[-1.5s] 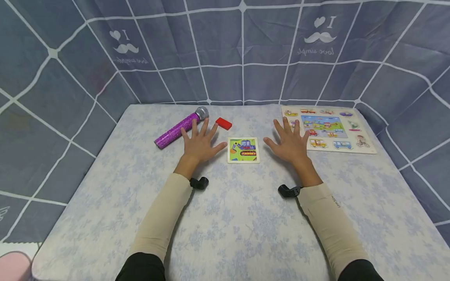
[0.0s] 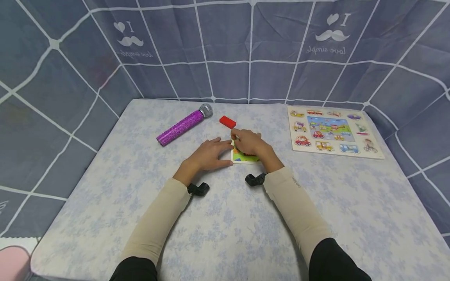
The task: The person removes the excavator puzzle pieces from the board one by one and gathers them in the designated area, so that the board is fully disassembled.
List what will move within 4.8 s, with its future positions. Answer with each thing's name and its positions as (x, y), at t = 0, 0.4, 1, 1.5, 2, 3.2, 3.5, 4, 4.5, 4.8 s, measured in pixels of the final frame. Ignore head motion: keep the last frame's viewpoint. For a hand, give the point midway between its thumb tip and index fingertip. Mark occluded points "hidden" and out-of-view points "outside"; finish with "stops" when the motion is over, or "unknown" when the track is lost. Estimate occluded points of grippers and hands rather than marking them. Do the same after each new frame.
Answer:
green corner puzzle piece with excavator eye: hidden hidden hidden hidden hidden (239, 143) (257, 142) (290, 160) stops
right hand: (232, 141) (231, 141) (231, 141) (229, 140) (230, 140) (236, 142) (255, 142) (289, 160) (289, 160) (287, 155)

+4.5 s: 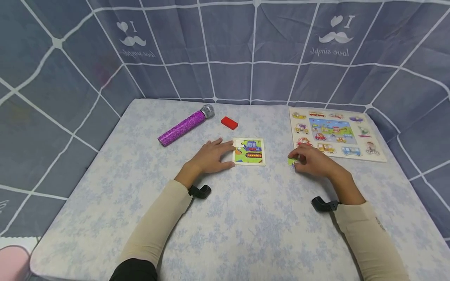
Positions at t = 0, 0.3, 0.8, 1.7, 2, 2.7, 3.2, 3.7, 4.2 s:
right hand: (291, 162) (288, 157) (243, 146) (243, 143) (247, 143) (242, 144) (244, 143) (248, 140) (249, 137)

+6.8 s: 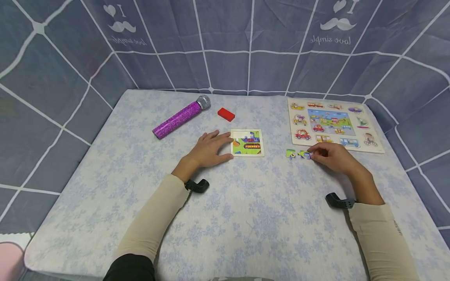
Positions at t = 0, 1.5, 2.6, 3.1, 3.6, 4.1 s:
green corner puzzle piece with purple cab edge: (255, 134) (256, 135) (257, 133) (278, 132) (322, 157) (322, 156)
right hand: (309, 155) (249, 139) (254, 133) (275, 133) (321, 155) (320, 157)

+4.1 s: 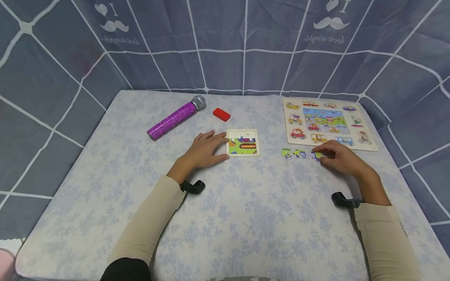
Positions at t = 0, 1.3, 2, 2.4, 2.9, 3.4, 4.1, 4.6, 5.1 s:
right hand: (315, 155) (233, 138) (235, 142) (235, 141) (235, 141) (235, 140) (235, 139) (235, 141) (238, 135)

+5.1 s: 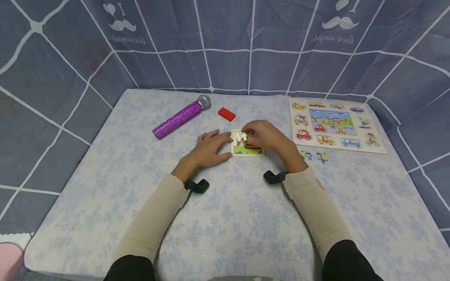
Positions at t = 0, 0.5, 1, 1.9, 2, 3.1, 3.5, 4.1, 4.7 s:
green puzzle piece with orange excavator bucket: (241, 137) (287, 156) (293, 164) (293, 166) (293, 166) hidden hidden hidden (292, 166)
purple and red center puzzle piece: (247, 143) (247, 143) (247, 143) (247, 143) (247, 143) (247, 143) (248, 142) (247, 140) (272, 135)
right hand: (243, 135) (290, 154) (295, 165) (294, 166) (294, 164) (245, 141) (245, 141) (246, 138) (273, 133)

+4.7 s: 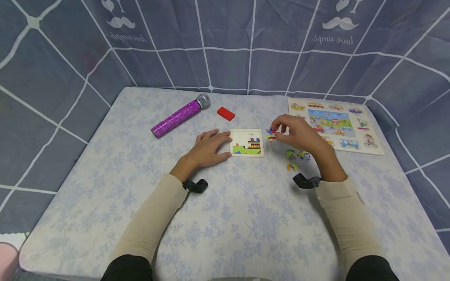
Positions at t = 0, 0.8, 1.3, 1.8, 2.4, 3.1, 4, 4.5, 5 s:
purple and red center puzzle piece: (271, 135) (307, 169) stops
edge puzzle piece with red excavator track: (255, 144) (255, 144) (255, 144) (255, 144) (255, 143) (255, 143) (255, 140) (299, 150) (321, 169)
right hand: (272, 133) (307, 168) (307, 168) (303, 162) (253, 140) (253, 143) (255, 139) (297, 153) (320, 172)

